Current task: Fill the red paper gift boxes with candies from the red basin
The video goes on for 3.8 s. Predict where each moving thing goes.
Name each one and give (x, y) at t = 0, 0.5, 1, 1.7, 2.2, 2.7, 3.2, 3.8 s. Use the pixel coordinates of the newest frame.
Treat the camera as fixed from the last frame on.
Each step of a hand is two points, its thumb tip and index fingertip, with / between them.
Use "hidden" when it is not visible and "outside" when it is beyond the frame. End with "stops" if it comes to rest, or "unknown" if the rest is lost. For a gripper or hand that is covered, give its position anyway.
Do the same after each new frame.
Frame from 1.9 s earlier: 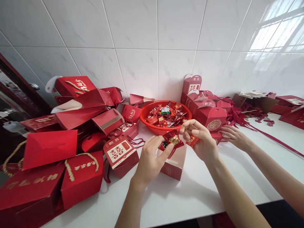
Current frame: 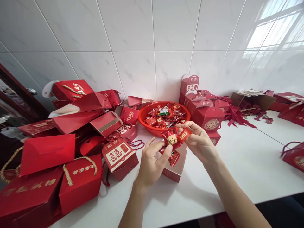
small dark red gift box: (175, 167) (175, 167) (175, 167) (175, 167) (160, 157) (162, 156) (165, 157) (167, 159)
bunch of red and gold wrapped candies: (171, 141) (166, 139) (159, 138) (163, 148) (171, 160) stops
orange-red wrapped candy: (184, 134) (180, 133) (173, 138) (167, 147) (162, 153) stops
left hand: (170, 145)/(169, 154) (165, 143)/(164, 151) (157, 140)/(156, 148) (161, 150)/(163, 140) (160, 158)/(161, 142) (162, 170)/(160, 141) (165, 172)/(162, 141) (165, 171)/(164, 142)
right hand: (186, 139)/(187, 127) (180, 134)/(179, 124) (175, 134)/(176, 130) (167, 138)/(166, 132) (170, 121)/(167, 122) (170, 128)/(162, 119) (168, 129)/(161, 122) (168, 108)/(171, 111)

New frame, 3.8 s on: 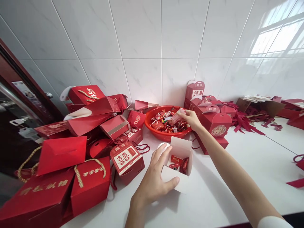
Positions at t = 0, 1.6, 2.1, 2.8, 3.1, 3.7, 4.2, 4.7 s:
small dark red gift box: (177, 165) (178, 168) (179, 166) (178, 163) (179, 163) (183, 164) stops
pink wrapped snack packet: (176, 118) hidden (176, 162) (178, 162) (178, 162) hidden hidden hidden
left hand: (173, 177)/(172, 147) (176, 177)/(166, 143) (180, 177)/(168, 142) (180, 174)/(167, 141) (180, 172)/(165, 141) (174, 159)/(172, 147) (172, 157)/(169, 144) (181, 166)/(178, 152)

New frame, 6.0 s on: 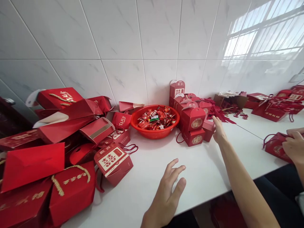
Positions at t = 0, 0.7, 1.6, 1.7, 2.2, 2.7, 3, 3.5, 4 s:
red double-happiness gift box with red cord: (114, 163) (114, 163) (114, 163) (114, 163) (113, 164) (154, 162) (154, 160) (151, 158) (151, 152)
left hand: (182, 178)/(186, 167) (144, 169)/(147, 161) (111, 173)/(111, 171) (109, 174)/(109, 171) (113, 166)/(103, 159) (153, 173)/(157, 168) (152, 174)/(154, 165) (143, 161)/(148, 154) (140, 160)/(147, 151)

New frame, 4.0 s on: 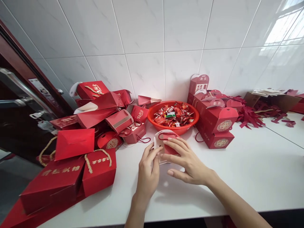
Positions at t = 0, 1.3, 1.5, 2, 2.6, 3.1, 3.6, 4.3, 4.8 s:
red double-happiness gift box with red cord: (166, 148) (168, 156) (168, 161) (170, 159) (169, 159) (171, 157) (171, 158) (174, 159) (174, 159)
red wrapped candy: hidden hidden hidden hidden hidden hidden (173, 119) (165, 142) (168, 151)
left hand: (155, 154)/(162, 147) (168, 161)/(159, 143) (172, 178)/(160, 143) (173, 173)/(159, 143) (173, 176)/(161, 144) (174, 173)/(163, 144) (175, 173)/(166, 146) (164, 151)/(156, 136) (169, 151)/(170, 147)
right hand: (167, 172)/(161, 157) (177, 159)/(173, 138) (175, 167)/(170, 137) (177, 128)/(174, 126) (174, 128)/(165, 120) (175, 120)/(174, 119) (169, 120)/(171, 121) (159, 136)/(159, 131) (168, 122)/(167, 126)

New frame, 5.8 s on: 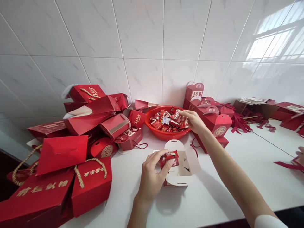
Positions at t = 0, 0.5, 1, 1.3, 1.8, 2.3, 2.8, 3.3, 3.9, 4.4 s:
red double-happiness gift box with red cord: (179, 166) (179, 166) (178, 168) (178, 166) (179, 164) (179, 167) (180, 168) (176, 168) (179, 174) (187, 184)
red wrapped candy: (170, 159) (171, 169) (171, 169) (171, 169) hidden hidden hidden hidden hidden hidden
red candy packet with white lettering: (178, 116) (179, 150) (179, 171) (179, 171) hidden hidden hidden hidden hidden hidden
left hand: (171, 160)/(170, 154) (166, 158)/(168, 152) (161, 156)/(163, 151) (156, 154)/(156, 149) (183, 177)/(178, 158) (173, 159)/(172, 150) (173, 159)/(171, 150) (169, 158)/(171, 157) (169, 161)/(170, 156) (171, 164)/(168, 146)
right hand: (177, 111)/(181, 118) (175, 143)/(180, 148) (173, 151)/(172, 151) (193, 149)/(194, 148) (187, 164)/(181, 163) (185, 167)/(182, 163) (184, 166)/(187, 149) (186, 159)/(186, 165) (212, 153)/(212, 152) (199, 163)/(196, 158)

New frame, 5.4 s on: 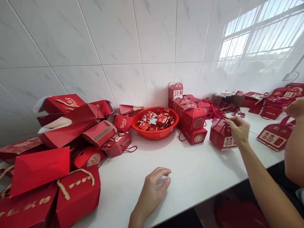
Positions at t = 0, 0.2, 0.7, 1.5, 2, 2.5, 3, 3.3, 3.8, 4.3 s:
red double-happiness gift box with red cord: (222, 134) (211, 126) (208, 126) stops
bright red gift box with gold rope handle: (78, 194) (78, 194) (78, 194) (82, 193) (87, 190) (111, 175) (139, 164) (142, 168) (153, 163) (153, 166)
left hand: (169, 177)/(173, 175) (169, 177)/(173, 177) (169, 178)/(174, 176) (97, 177)/(81, 174) (106, 180)/(99, 176) (112, 173)/(99, 168) (133, 169)/(132, 162) (129, 166)/(129, 159) (146, 160)/(146, 150) (140, 172)/(137, 152)
right hand: (224, 119)/(227, 121) (213, 115)/(215, 116) (218, 118)/(222, 116) (189, 129)/(192, 124) (153, 162)/(146, 162) (146, 172)/(142, 166) (149, 157)/(147, 148) (152, 148)/(156, 155) (157, 147)/(162, 155) (156, 151)/(152, 154)

